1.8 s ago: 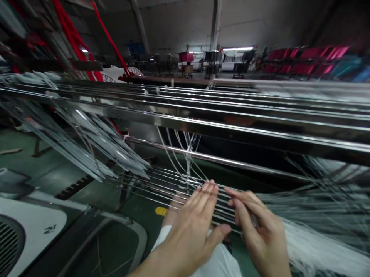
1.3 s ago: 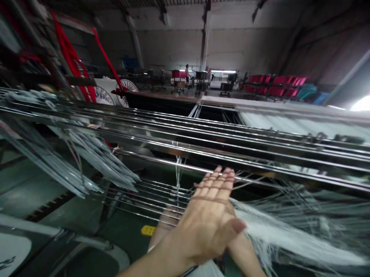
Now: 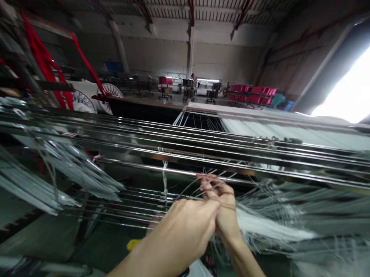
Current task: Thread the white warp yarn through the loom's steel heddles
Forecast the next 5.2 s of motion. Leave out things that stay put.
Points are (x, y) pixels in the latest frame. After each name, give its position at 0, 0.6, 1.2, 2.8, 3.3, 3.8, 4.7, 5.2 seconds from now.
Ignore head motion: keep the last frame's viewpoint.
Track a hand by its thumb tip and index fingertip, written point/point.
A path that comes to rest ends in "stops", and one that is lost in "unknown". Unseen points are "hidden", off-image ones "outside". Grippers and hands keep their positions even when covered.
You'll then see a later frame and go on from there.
white warp yarn bundle: (266, 227) (269, 230) (279, 241) hidden (220, 236) (249, 224) (272, 236) (271, 238)
bunch of thin steel heddles: (211, 177) (210, 179) (214, 187) (221, 183) (158, 173) (212, 176) (208, 183) (208, 184)
left hand: (206, 213)/(210, 216) (210, 218)/(210, 229) (178, 185)/(181, 181) (156, 218)/(152, 190) (192, 245)/(190, 203) (206, 202)/(204, 173) (170, 174)/(171, 172) (179, 192)/(184, 181)
right hand: (204, 182)/(203, 180) (204, 184)/(201, 181) (220, 191)/(218, 189) unknown

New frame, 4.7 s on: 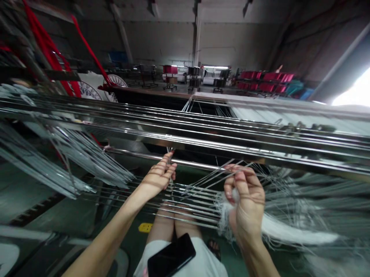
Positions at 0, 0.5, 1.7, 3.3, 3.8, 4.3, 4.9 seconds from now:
white warp yarn bundle: (289, 233) (288, 234) (287, 232) hidden (233, 232) (250, 226) (276, 218)
bunch of thin steel heddles: (217, 175) (217, 176) (215, 176) (231, 176) (163, 165) (226, 168) (208, 169)
left hand: (178, 166)/(178, 164) (187, 183)/(192, 173) (222, 241)/(222, 252) (156, 202)/(149, 178) (189, 234)/(188, 196) (222, 197)/(218, 165) (208, 202)/(214, 203)
right hand: (232, 176)/(231, 174) (224, 181)/(223, 178) (218, 184)/(214, 182) unknown

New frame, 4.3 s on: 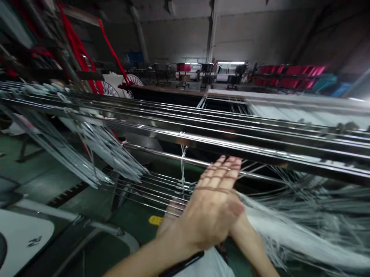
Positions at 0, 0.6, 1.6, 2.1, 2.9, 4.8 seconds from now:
white warp yarn bundle: (271, 237) (308, 233) (311, 241) (330, 264) (330, 262) hidden
bunch of thin steel heddles: (243, 169) (222, 169) (227, 171) (232, 179) (238, 177) (230, 166)
left hand: (240, 201)/(236, 166) (223, 204)/(229, 206) (232, 200)/(235, 207) (197, 174)/(200, 168) (236, 207)/(237, 216) (224, 194)/(222, 163)

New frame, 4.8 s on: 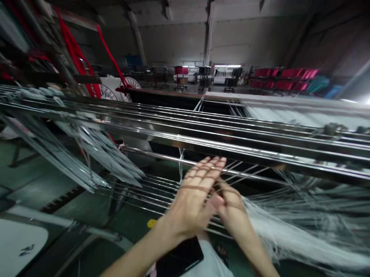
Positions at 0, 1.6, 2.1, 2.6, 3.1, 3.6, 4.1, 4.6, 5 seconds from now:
white warp yarn bundle: hidden (319, 254) (324, 260) (320, 260) (317, 255) (326, 263) (279, 250) (346, 273) (327, 266)
bunch of thin steel heddles: (228, 168) (239, 180) (237, 181) (237, 178) (235, 177) (241, 181) (245, 183) stops
left hand: (222, 195)/(220, 165) (183, 170)/(185, 160) (205, 188)/(209, 191) (223, 190)/(236, 208) (232, 219)/(233, 227) (222, 196)/(223, 200) (205, 200)/(203, 205) (218, 212)/(220, 215) (217, 220)/(220, 230)

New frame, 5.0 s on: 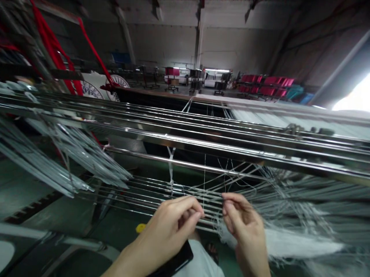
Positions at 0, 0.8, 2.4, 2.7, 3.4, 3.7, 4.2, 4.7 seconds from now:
white warp yarn bundle: (292, 244) (278, 237) hidden (259, 229) (263, 222) (271, 224) (283, 231) (282, 232)
bunch of thin steel heddles: (228, 178) (228, 178) (228, 178) (148, 162) (217, 166) (207, 172) (212, 174) (218, 174)
left hand: (203, 214)/(206, 223) (248, 265)/(255, 265) (151, 200)/(144, 175) (186, 216)/(180, 186) (217, 198)/(213, 168) (170, 167)/(172, 159) (175, 169)/(177, 165) (198, 187)/(204, 182)
right hand: (230, 200)/(229, 195) (219, 193)/(217, 190) unknown

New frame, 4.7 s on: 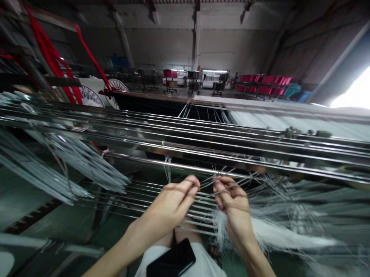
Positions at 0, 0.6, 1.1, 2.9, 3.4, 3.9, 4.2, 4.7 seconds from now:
white warp yarn bundle: (283, 235) (283, 237) (294, 247) hidden (279, 231) (289, 235) (281, 229) (288, 240)
bunch of thin steel heddles: (217, 177) (215, 176) (224, 178) (229, 174) (209, 179) (218, 181) (216, 174) (223, 180)
left hand: (197, 191)/(203, 185) (212, 213)/(218, 217) (202, 190)/(204, 193) (234, 213)/(222, 168) (182, 178)/(186, 177) (174, 169)/(175, 166) (216, 202)/(221, 209) (191, 184)/(195, 177)
right hand: (218, 180)/(218, 177) (215, 184)/(214, 182) (224, 191)/(220, 189) unknown

